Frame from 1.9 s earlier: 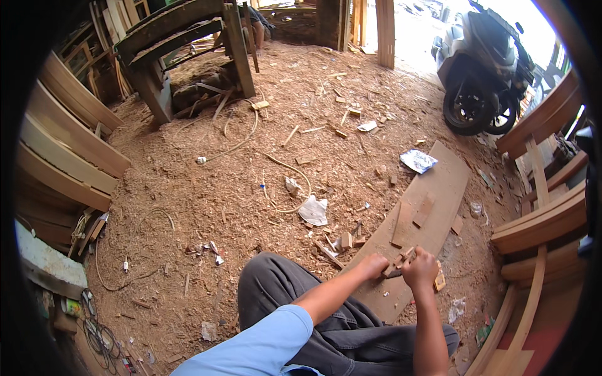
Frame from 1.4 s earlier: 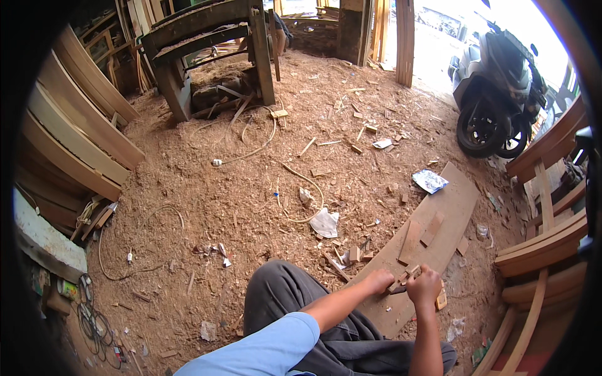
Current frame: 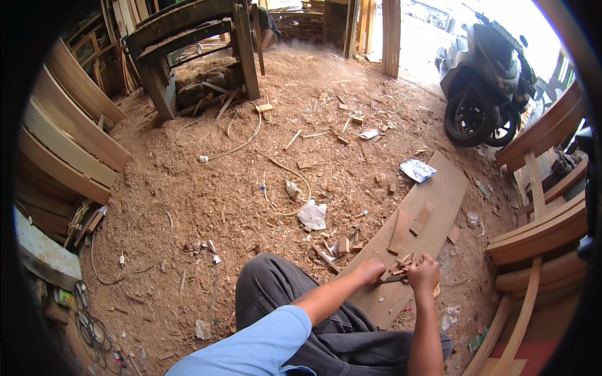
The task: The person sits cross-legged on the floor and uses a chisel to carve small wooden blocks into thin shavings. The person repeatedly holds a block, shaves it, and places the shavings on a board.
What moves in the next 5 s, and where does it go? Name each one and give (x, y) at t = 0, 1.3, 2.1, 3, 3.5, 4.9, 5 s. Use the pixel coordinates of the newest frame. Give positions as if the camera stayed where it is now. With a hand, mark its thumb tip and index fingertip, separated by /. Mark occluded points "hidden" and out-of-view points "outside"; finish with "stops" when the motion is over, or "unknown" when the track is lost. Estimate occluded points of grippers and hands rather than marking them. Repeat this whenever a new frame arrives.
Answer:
right hand: (413, 266)/(418, 261) (411, 273)/(414, 273) (414, 266)/(417, 264) (410, 266)/(414, 265) stops

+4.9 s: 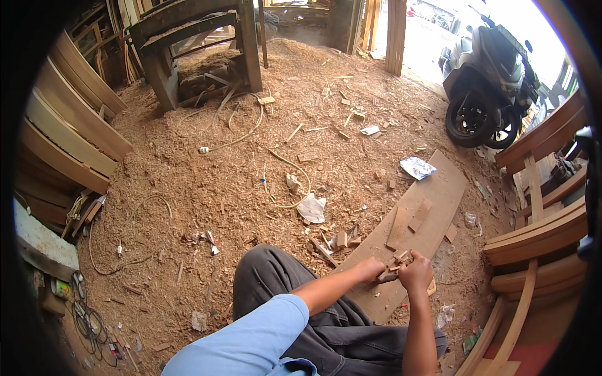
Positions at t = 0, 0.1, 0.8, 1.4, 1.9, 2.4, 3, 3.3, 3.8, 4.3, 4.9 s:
wood-handled chisel: (397, 274) (396, 275) (402, 274) (392, 268) (394, 270) (396, 275) (397, 275) (398, 276) (404, 276) (410, 274) (399, 281)
left hand: (374, 277)/(376, 275) (374, 277)/(376, 274) (371, 276)/(372, 273) (368, 275)/(367, 271) (367, 276)/(369, 272) (367, 275)/(368, 272) (369, 276)/(370, 273) (371, 278)/(371, 272) (390, 246)/(397, 224) (398, 284)/(403, 267) (361, 285)/(365, 273)
right hand: (406, 263)/(410, 257) (407, 263)/(411, 257) (409, 263)/(417, 257) (403, 263)/(406, 258) (402, 261)/(407, 254) (406, 261)/(412, 257) (408, 262)/(415, 258) (410, 262)/(415, 260) (413, 261)/(422, 258) (417, 261)/(426, 258) (403, 265)/(415, 263)

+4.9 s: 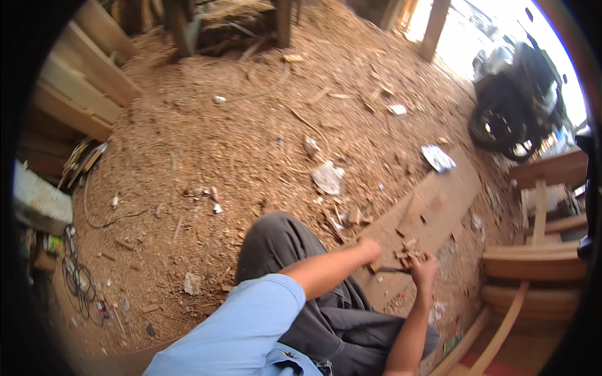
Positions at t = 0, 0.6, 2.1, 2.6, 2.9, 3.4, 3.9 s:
wood-handled chisel: (404, 270) (418, 271) (404, 262) stops
left hand: (364, 266)/(370, 254) (369, 265)/(387, 251) (372, 256)/(373, 254) (372, 255)/(372, 254) (373, 256)/(372, 253) (374, 257)/(373, 254) (374, 264)/(372, 259)
right hand: (412, 255)/(423, 255) (429, 261)/(438, 259) (417, 255)/(427, 249) (413, 257)/(420, 252) (411, 254)/(422, 250) (416, 255)/(425, 249) (416, 257)/(427, 250)

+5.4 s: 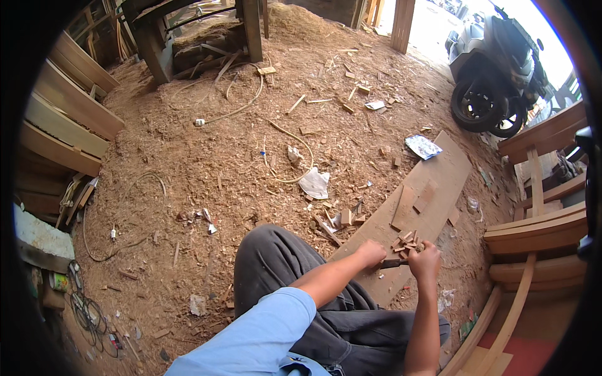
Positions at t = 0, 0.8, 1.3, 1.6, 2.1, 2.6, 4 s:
right hand: (415, 250)/(423, 243) (412, 247)/(419, 242) (410, 251)/(419, 241) (409, 248)/(415, 241) (411, 246)/(413, 239) (407, 244)/(412, 237) (411, 249)/(420, 239)

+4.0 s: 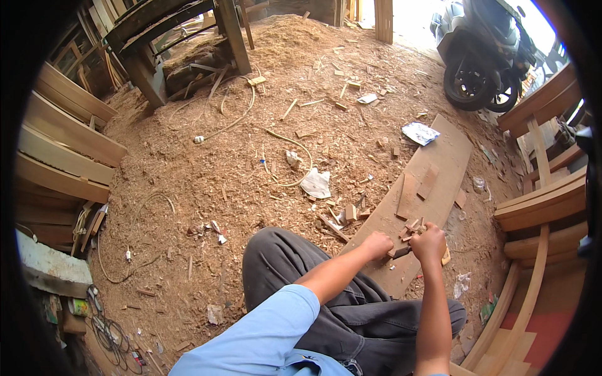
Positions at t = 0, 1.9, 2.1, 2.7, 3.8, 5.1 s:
wood-handled chisel: (408, 248) (407, 251) (431, 226) (426, 234) (400, 241) (403, 245)
small wooden block: (390, 252) (385, 251) (408, 226) (403, 238) (383, 250) (385, 252)
left hand: (381, 252)/(382, 249) (383, 249)/(383, 249) (404, 226)/(401, 226) (398, 237)/(397, 237) (378, 247)/(378, 249) (379, 247)/(379, 249)
right hand: (417, 237)/(425, 225) (417, 231)/(418, 230) (446, 207)/(448, 198) (437, 217)/(441, 212) (409, 231)/(413, 225) (413, 228)/(417, 225)

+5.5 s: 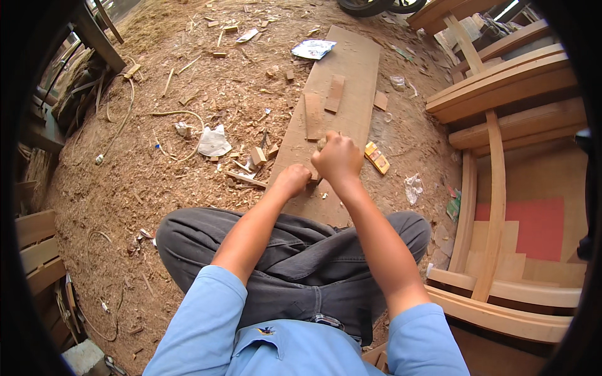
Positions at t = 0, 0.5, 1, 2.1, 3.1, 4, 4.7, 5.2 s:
wood-handled chisel: (320, 169) (315, 169) (319, 166) (333, 149) (313, 170) (312, 166) (317, 165) (317, 162)
small wooden block: (311, 181) (311, 181) (312, 180) (321, 160) (309, 182) stops
left hand: (305, 178)/(305, 180) (303, 177)/(306, 178) (303, 179)/(304, 181) (310, 161)/(311, 163) (302, 177)/(305, 179) stops
right hand: (325, 151)/(329, 145) (321, 152)/(325, 146) (326, 150)/(330, 145) (340, 127)/(345, 120) (316, 150)/(323, 145) (312, 156)/(316, 150) stops

